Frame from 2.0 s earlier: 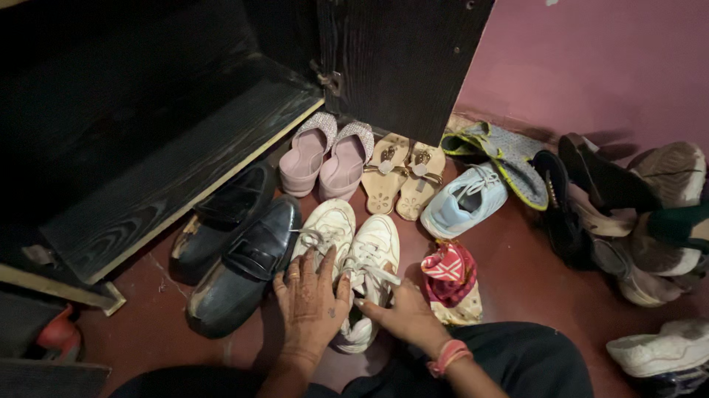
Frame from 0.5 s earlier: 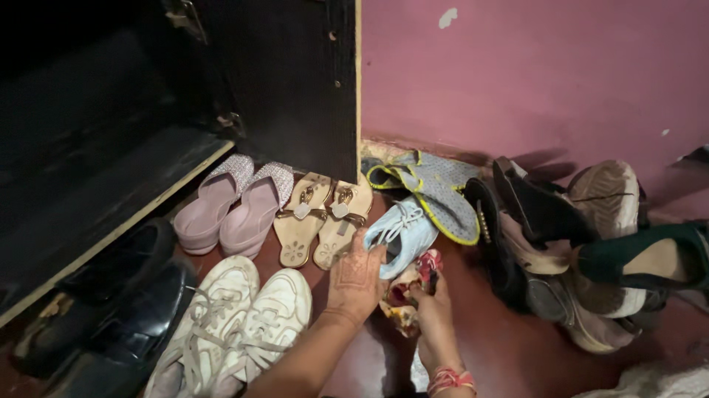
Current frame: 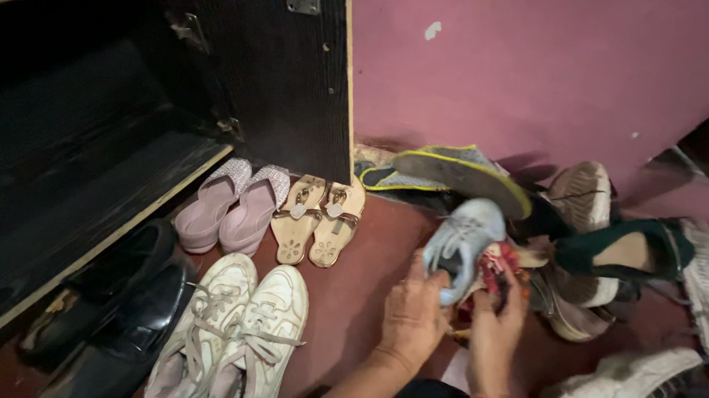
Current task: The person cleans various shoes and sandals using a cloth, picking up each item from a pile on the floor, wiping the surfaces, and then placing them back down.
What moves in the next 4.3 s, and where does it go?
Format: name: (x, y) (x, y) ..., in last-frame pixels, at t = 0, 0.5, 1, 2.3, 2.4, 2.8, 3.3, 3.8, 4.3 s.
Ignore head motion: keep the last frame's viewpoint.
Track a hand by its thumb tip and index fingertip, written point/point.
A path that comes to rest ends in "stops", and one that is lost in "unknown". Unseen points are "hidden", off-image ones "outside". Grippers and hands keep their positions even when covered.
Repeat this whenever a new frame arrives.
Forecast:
red and cream patterned cloth: (495, 276) (570, 273) (663, 325) (682, 307) (685, 308) (701, 323) (697, 333) (702, 349) (680, 331)
light blue lace-up sneaker: (463, 245) (520, 258) (606, 294) (632, 290) (634, 291) (643, 299) (634, 298) (641, 308) (656, 301)
left hand: (444, 309)/(445, 284) (490, 337)/(499, 300) (572, 396)/(594, 357) (603, 363)/(625, 340) (607, 364)/(625, 343) (625, 369)/(631, 362) (598, 372)/(616, 360) (602, 395)/(613, 362) (592, 371)/(599, 324)
right hand: (480, 289)/(498, 261) (537, 296)/(571, 254) (615, 338)/(659, 307) (638, 328)/(668, 296) (642, 327)/(668, 295) (667, 340)/(688, 314) (653, 353)/(681, 322) (638, 359)/(685, 323) (625, 357)/(670, 311)

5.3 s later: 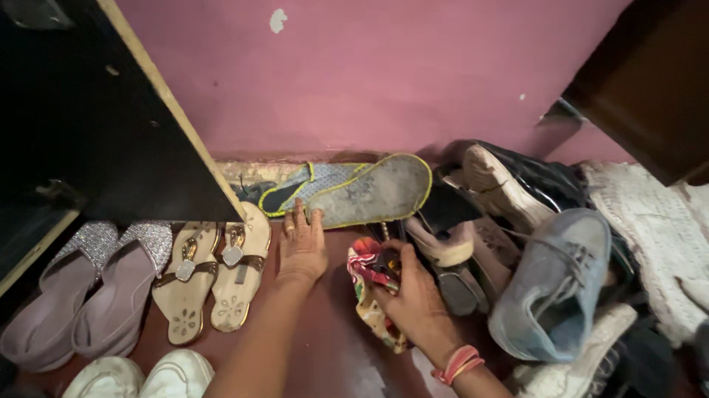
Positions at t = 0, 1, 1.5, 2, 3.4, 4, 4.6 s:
red and cream patterned cloth: (374, 282) (379, 250) (505, 330) outside (310, 320) (281, 340) (309, 338)
grey slipper with yellow trim: (368, 192) (425, 186) (516, 217) (689, 309) (655, 364) stops
grey slipper with yellow trim: (301, 188) (341, 186) (418, 268) (616, 352) (591, 345) stops
beige sandal with gold strap: (239, 268) (239, 268) (239, 268) (239, 268) (244, 281) (256, 267) (251, 270)
left hand: (317, 238)/(319, 208) (323, 234)/(317, 211) (493, 338)/(489, 281) outside (290, 329)/(301, 287) (273, 301)/(278, 273) (290, 298)/(278, 271)
right hand: (372, 286)/(388, 246) (378, 242)/(400, 218) (506, 315)/(520, 312) outside (319, 325)/(321, 291) (285, 349)/(287, 308) (319, 331)/(324, 300)

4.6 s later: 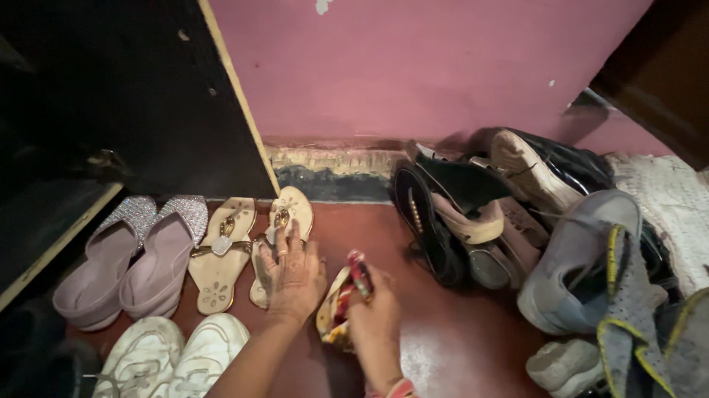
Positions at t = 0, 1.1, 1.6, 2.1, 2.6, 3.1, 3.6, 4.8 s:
red and cream patterned cloth: (345, 298) (402, 318) (339, 323) (329, 317) (349, 323) (341, 336) (335, 336) (382, 392)
black beaded thong sandal: (427, 223) (345, 291) (324, 297) (328, 286) (339, 281) (339, 284) (332, 298) (369, 386)
left hand: (323, 265)/(311, 239) (338, 320)/(328, 325) (329, 374)/(326, 338) (350, 351)/(338, 317) (346, 327)/(345, 301) (335, 342)/(339, 341) (330, 378)/(333, 359) outside
right hand: (355, 292)/(359, 265) (423, 315)/(430, 283) (358, 328)/(349, 292) (334, 335)/(331, 313) (330, 356)/(342, 327) (337, 371)/(334, 340) (350, 388)/(332, 344) outside

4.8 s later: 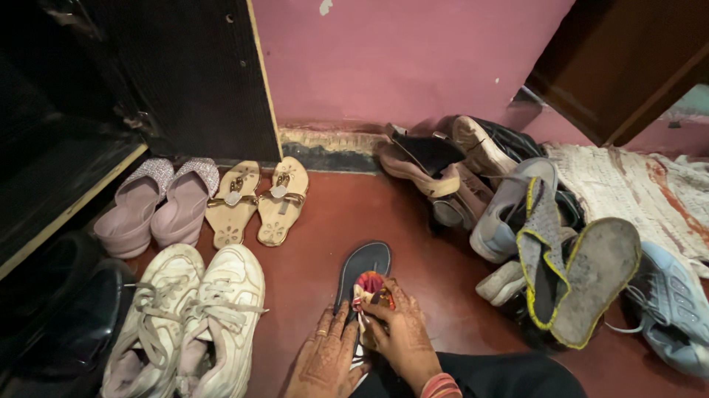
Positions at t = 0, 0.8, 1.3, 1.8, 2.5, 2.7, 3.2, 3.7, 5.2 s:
red and cream patterned cloth: (371, 293) (360, 286) (364, 268) (379, 265) (357, 264) (365, 260) (362, 266) (352, 274) (366, 259)
left hand: (367, 367)/(352, 317) (358, 349)/(340, 300) (365, 343)/(338, 294) (355, 340)/(333, 289) (351, 317)/(344, 280) stops
right hand: (369, 320)/(361, 300) (363, 317)/(347, 295) (377, 286)/(360, 273) (390, 267)/(374, 247) (380, 282)/(363, 254) (377, 284)/(353, 266) (372, 293)/(348, 278) (359, 293)/(347, 277) (377, 276)/(359, 258)

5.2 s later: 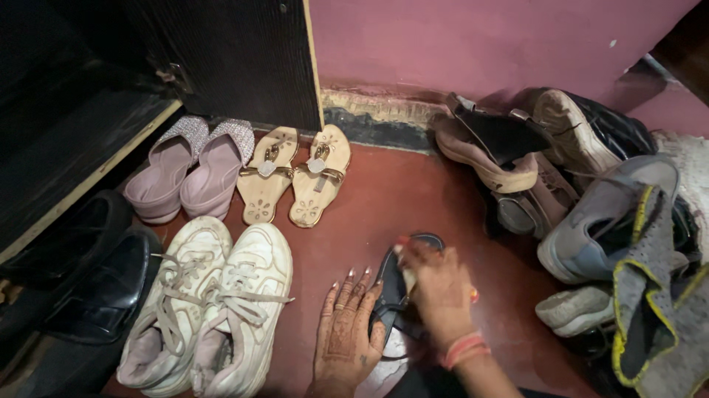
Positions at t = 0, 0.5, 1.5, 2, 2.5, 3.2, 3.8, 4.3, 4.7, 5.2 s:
red and cream patterned cloth: (407, 260) (402, 256) (424, 257) (429, 271) (423, 275) (417, 273) (402, 269) (384, 281) (386, 273) (391, 269)
right hand: (417, 282)/(398, 257) (417, 276)/(392, 246) (429, 287)/(416, 246) (443, 278)/(427, 251) (434, 267)/(422, 253) (434, 291)/(414, 252) (422, 285)/(397, 266) (403, 301)/(375, 282) (406, 297)/(381, 264) (401, 282)/(407, 245)

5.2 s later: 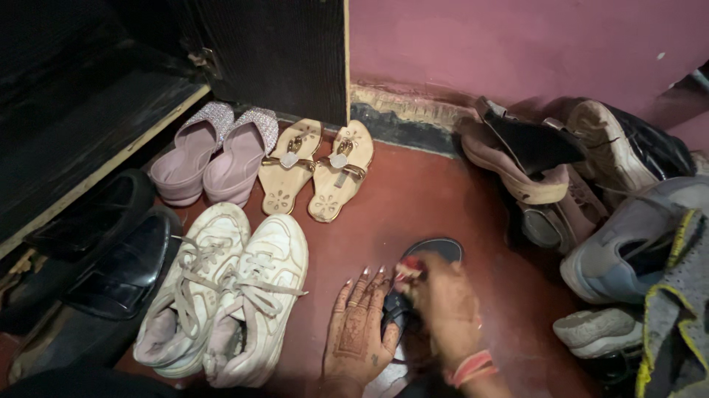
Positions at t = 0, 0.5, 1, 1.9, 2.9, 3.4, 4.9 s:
red and cream patterned cloth: (408, 273) (399, 277) (422, 274) (448, 283) stops
right hand: (418, 287)/(427, 250) (417, 286)/(404, 261) (439, 266)/(434, 253) (467, 260)/(458, 247) (463, 262)/(456, 250) (467, 274)/(447, 251) (462, 255)/(455, 235)

